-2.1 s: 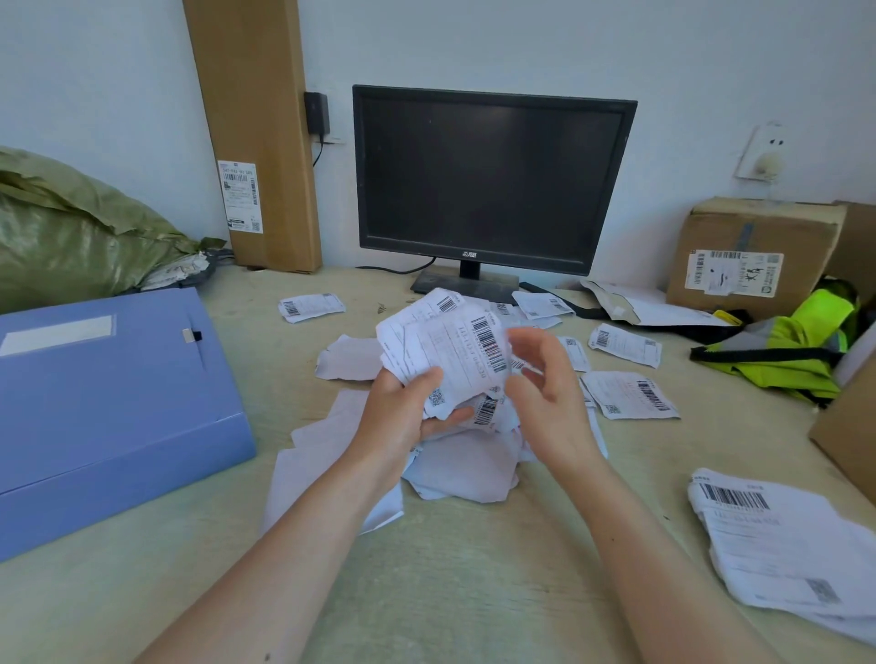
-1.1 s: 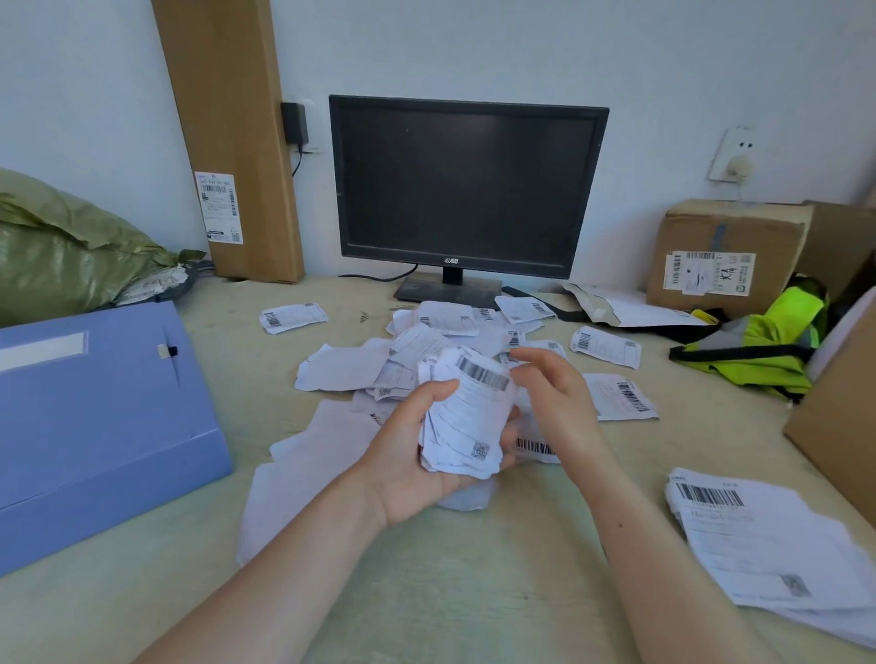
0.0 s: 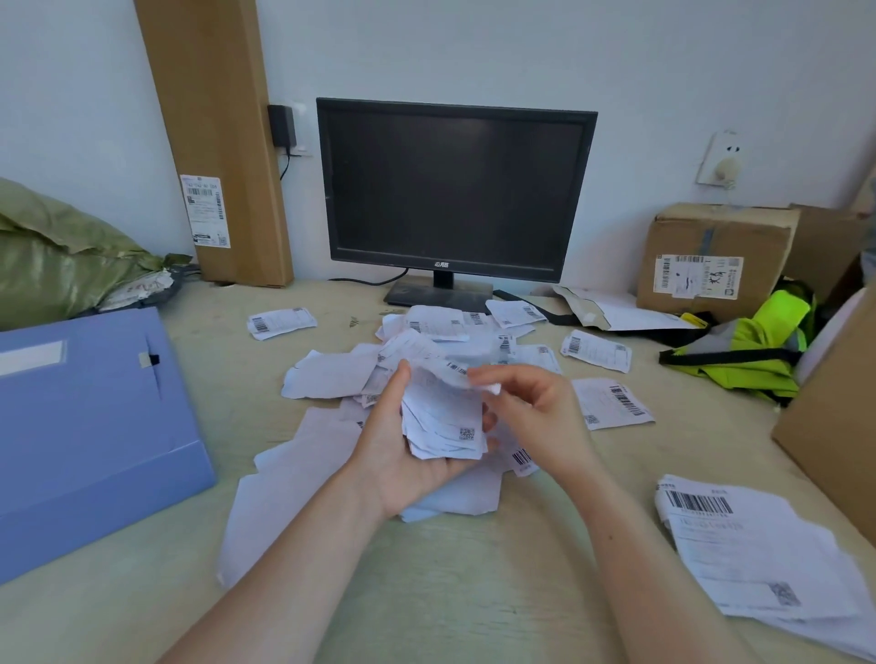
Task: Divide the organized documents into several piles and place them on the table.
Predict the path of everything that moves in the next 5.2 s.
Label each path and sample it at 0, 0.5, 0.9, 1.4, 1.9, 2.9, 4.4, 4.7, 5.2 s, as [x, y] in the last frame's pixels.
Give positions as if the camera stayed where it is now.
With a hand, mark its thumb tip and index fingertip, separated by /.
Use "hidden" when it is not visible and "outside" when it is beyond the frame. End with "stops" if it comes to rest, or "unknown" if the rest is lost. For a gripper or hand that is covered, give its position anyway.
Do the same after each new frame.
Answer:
thick stack of small shipping labels: [443, 413] [448, 402] [441, 398] [456, 425] [463, 408] [449, 399] [436, 314] [438, 312] [410, 286]
small shipping label: [612, 403] [612, 403] [612, 403] [612, 403] [612, 403] [439, 381] hidden hidden hidden
small shipping label: [597, 350] [597, 350] [597, 350] [597, 350] [597, 350] [597, 350] [597, 350] [592, 348] [591, 406]
small shipping label: [517, 449] [515, 443] [532, 419] [460, 396] [470, 395] hidden hidden hidden hidden
left hand: [412, 360]/[479, 385] [439, 408]/[470, 398] [433, 405]/[459, 391] [460, 389]/[490, 399] [457, 406]/[484, 402] [422, 354]/[481, 386] [432, 318]/[442, 306] [434, 317]/[442, 304] [410, 295]/[417, 282]
right hand: [491, 393]/[472, 384] [512, 405]/[529, 339] [570, 398]/[560, 332] [468, 384]/[458, 325] [547, 392]/[566, 348] [467, 408]/[447, 400] [487, 314]/[518, 306] [478, 331]/[510, 322] [456, 385]/[481, 374]

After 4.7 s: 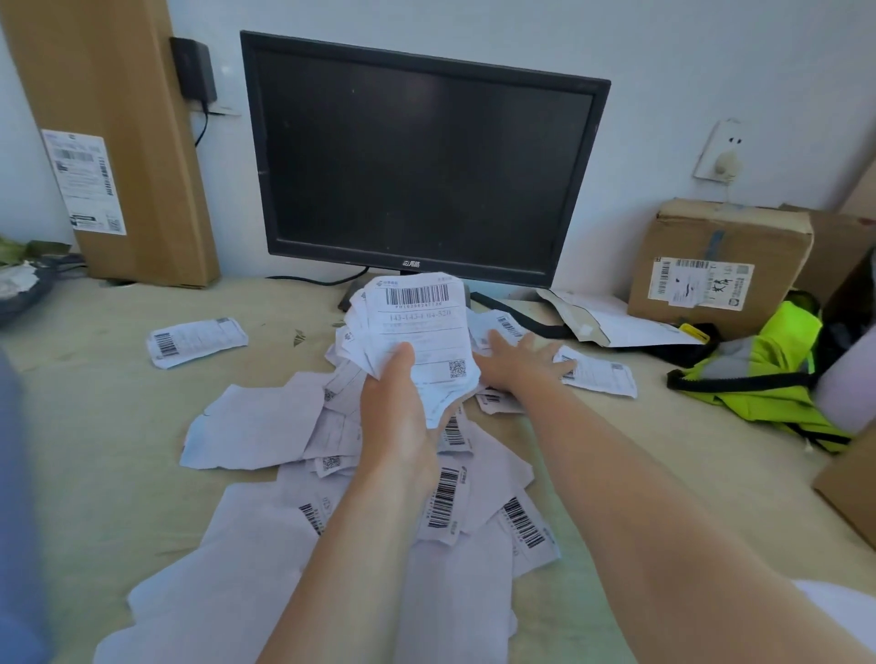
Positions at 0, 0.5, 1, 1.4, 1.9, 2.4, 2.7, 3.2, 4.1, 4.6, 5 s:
thick stack of small shipping labels: [416, 340] [380, 312] [377, 411] [390, 431] [351, 422] [337, 422] [336, 425] [326, 426] [340, 432] [334, 433] [342, 433]
small shipping label: [597, 372] [614, 461] [587, 604] [616, 603] [507, 479] [351, 440] hidden hidden hidden hidden hidden
small shipping label: hidden hidden hidden hidden hidden [448, 451] [448, 449] [459, 478] [470, 507] [477, 494] [490, 414]
small shipping label: hidden hidden hidden hidden hidden hidden hidden hidden [480, 527] [498, 538] [498, 538]
left hand: [411, 346]/[421, 328] [380, 324]/[391, 305] [362, 422]/[378, 400] [377, 439]/[396, 425] [347, 425]/[384, 407] [331, 439]/[331, 400] [329, 440]/[328, 403] [317, 440]/[314, 405] [329, 447]/[327, 410] [325, 441]/[326, 413] [338, 437]/[341, 406]
right hand: [459, 350]/[494, 335] [440, 437]/[467, 411] [515, 506]/[504, 450] [554, 566]/[542, 496] [506, 432]/[502, 419] [460, 394]/[482, 383] [438, 461]/[473, 394] [488, 454]/[484, 390] [450, 426]/[475, 376] [509, 470]/[484, 421] [527, 368]/[510, 364]

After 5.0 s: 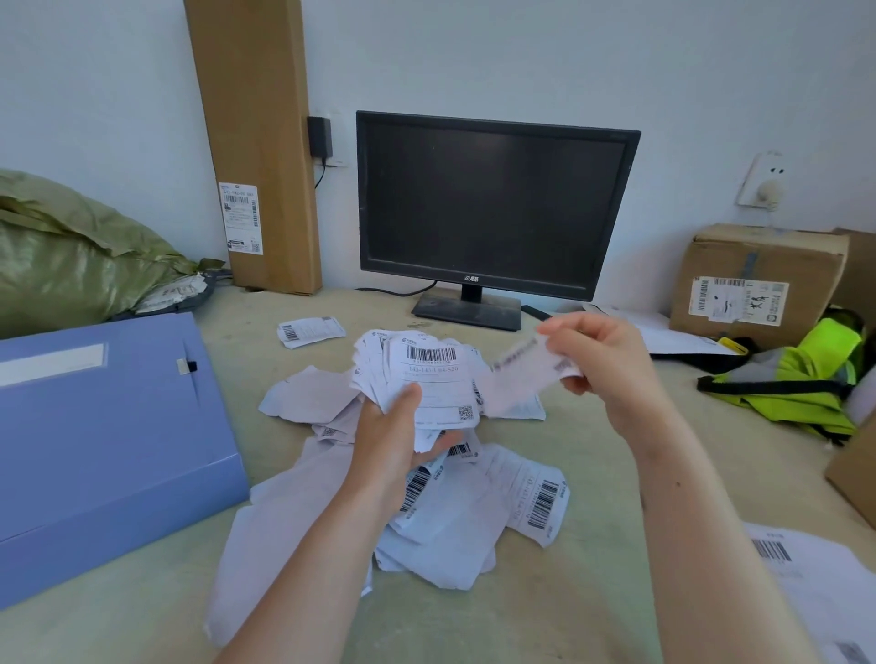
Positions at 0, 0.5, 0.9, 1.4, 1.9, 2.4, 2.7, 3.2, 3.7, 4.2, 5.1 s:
thick stack of small shipping labels: [422, 383] [427, 380] [413, 379] [419, 381] [409, 379] [437, 391] [436, 390] [438, 391] [474, 408] [550, 471] [508, 418]
small shipping label: [523, 372] [441, 378] [426, 377] hidden hidden hidden hidden hidden hidden hidden hidden
small shipping label: [523, 408] [512, 402] [506, 399] [531, 429] [479, 361] [459, 401] [451, 403] [454, 404] hidden hidden hidden
small shipping label: [527, 493] [527, 493] [527, 493] [527, 493] [527, 493] [527, 493] [532, 498] [531, 367] [497, 425] hidden hidden
left hand: [419, 384]/[421, 366] [434, 391]/[434, 373] [419, 394]/[412, 369] [424, 396]/[414, 372] [430, 385]/[422, 364] [441, 403]/[442, 376] [432, 403]/[429, 375] [434, 403]/[431, 377] [486, 434]/[488, 404] [530, 460]/[529, 429] [479, 423]/[465, 389]
right hand: [552, 345]/[539, 339] [475, 362]/[475, 347] [515, 416]/[524, 391] [519, 438]/[543, 390] [498, 350]/[498, 356] [473, 382]/[484, 397] [526, 497]/[529, 447] [574, 338]/[556, 341] [484, 378]/[458, 331] [510, 380]/[513, 370] [558, 387]/[547, 381]

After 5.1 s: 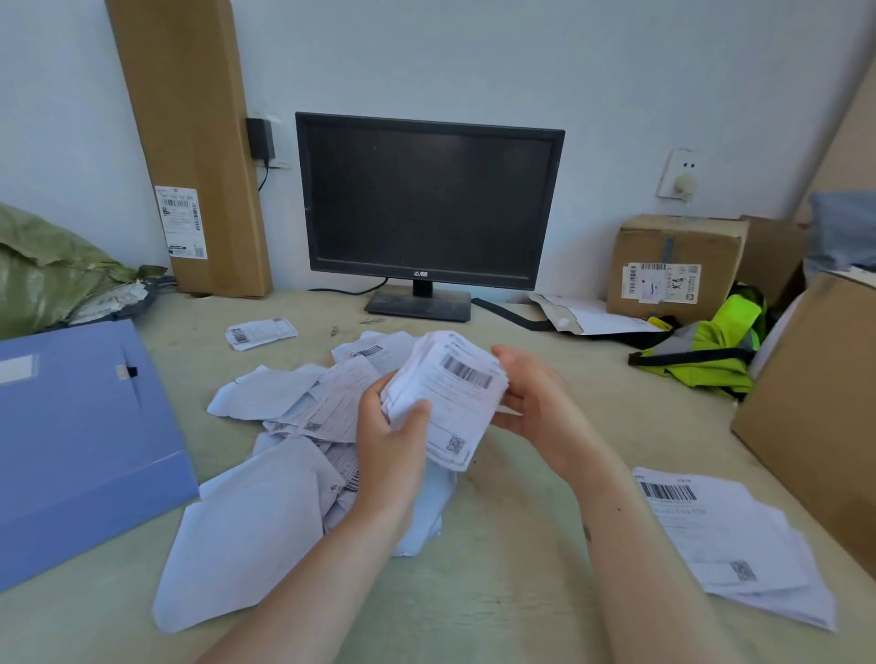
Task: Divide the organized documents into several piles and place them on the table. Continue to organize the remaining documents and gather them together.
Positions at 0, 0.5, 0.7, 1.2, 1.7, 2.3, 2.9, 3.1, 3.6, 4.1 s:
thick stack of small shipping labels: [448, 396] [580, 390] [573, 409] [577, 425] stops
bunch of large shipping labels: [249, 534] [249, 534] [249, 534] [249, 534] [291, 520] [401, 397] [384, 364] [385, 367] [370, 357] [413, 348]
left hand: [422, 403]/[409, 372] [458, 403]/[449, 384] [453, 402]/[447, 384] [360, 374]/[351, 351] [316, 374]/[310, 394] [399, 369]/[403, 349] [355, 359]/[356, 358] [357, 363]/[359, 360] [313, 358]/[322, 349] [382, 377]/[390, 369]
right hand: [492, 365]/[484, 360] [613, 380]/[609, 334] [601, 403]/[609, 350] [392, 429]/[417, 358] [258, 551]/[313, 427] [438, 389]/[430, 368] [463, 363]/[449, 377] [462, 349]/[446, 375] [462, 372]/[474, 379] [445, 380]/[440, 364]

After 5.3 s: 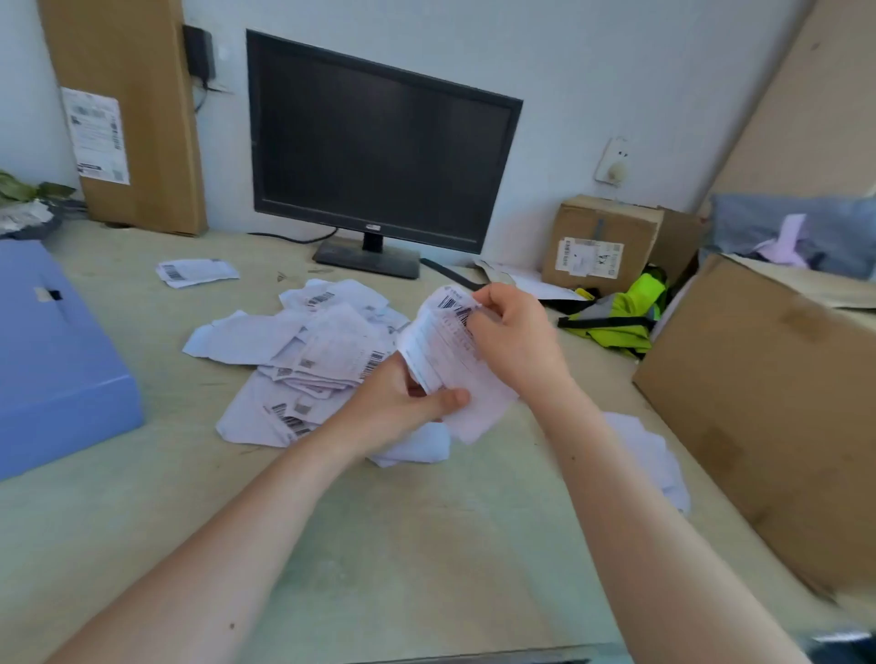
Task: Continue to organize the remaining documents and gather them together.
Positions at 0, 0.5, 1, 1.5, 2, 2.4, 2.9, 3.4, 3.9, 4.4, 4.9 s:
bunch of large shipping labels: [458, 363] [587, 457] [602, 469] stops
thin bunch of small shipping labels: hidden hidden [358, 408] [383, 393] [450, 325] [396, 356] [347, 328] [379, 321] [388, 341] [388, 358] [334, 281]
large blank paper sheet: [407, 433] [407, 433] [407, 433] [405, 435] [446, 379] [414, 413] [395, 420] stops
left hand: [462, 392]/[463, 364] [421, 359]/[434, 352] [343, 348]/[347, 339] [342, 352]/[356, 347] [359, 360]/[368, 352] [378, 344]/[377, 331] [339, 321]/[332, 327] [335, 303]/[386, 318] [371, 333]/[384, 324] [389, 349]/[387, 354] [315, 269]/[320, 279]
right hand: [479, 316]/[465, 316] [572, 401]/[567, 399] [385, 391]/[413, 357] [390, 369]/[400, 333] [483, 316]/[497, 295] [424, 335]/[431, 307] [503, 309]/[516, 301] [377, 354]/[375, 347] [425, 324]/[425, 311] [416, 329]/[413, 318] [396, 270]/[390, 255]

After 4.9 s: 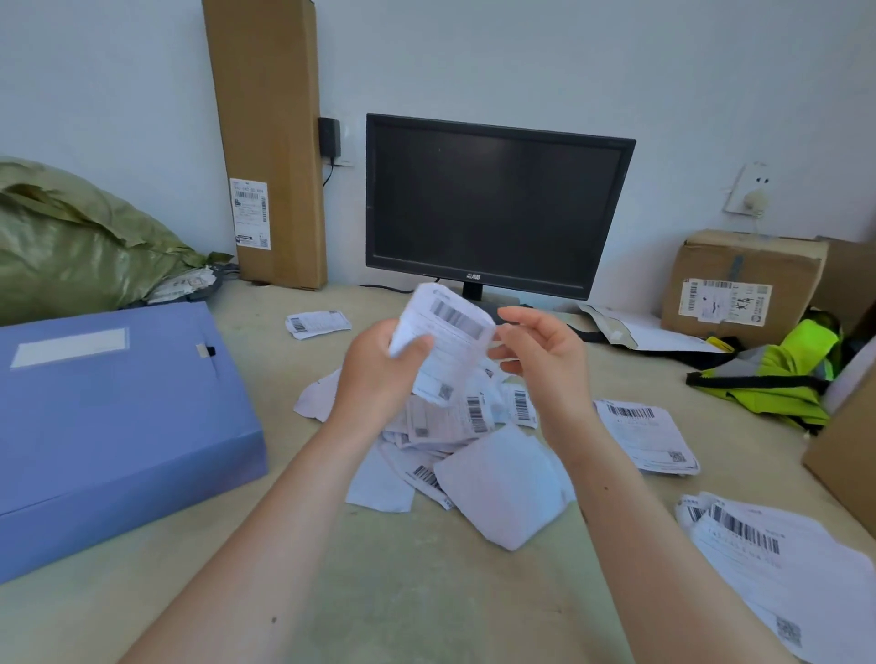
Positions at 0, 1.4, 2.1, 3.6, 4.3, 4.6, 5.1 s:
thin bunch of small shipping labels: [442, 342] [392, 347] [429, 368] [378, 362] [403, 362] [394, 356] [375, 352]
left hand: [425, 331]/[428, 340] [368, 347]/[379, 339] [410, 345]/[428, 358] [371, 362]/[380, 346] [389, 358]/[389, 345] [374, 353]/[370, 333] [357, 356]/[365, 337]
right hand: [505, 331]/[499, 315] [453, 385]/[486, 348] [489, 347]/[482, 308] [508, 321]/[497, 310] [455, 386]/[455, 359] [458, 341]/[457, 353] [514, 312]/[499, 307]

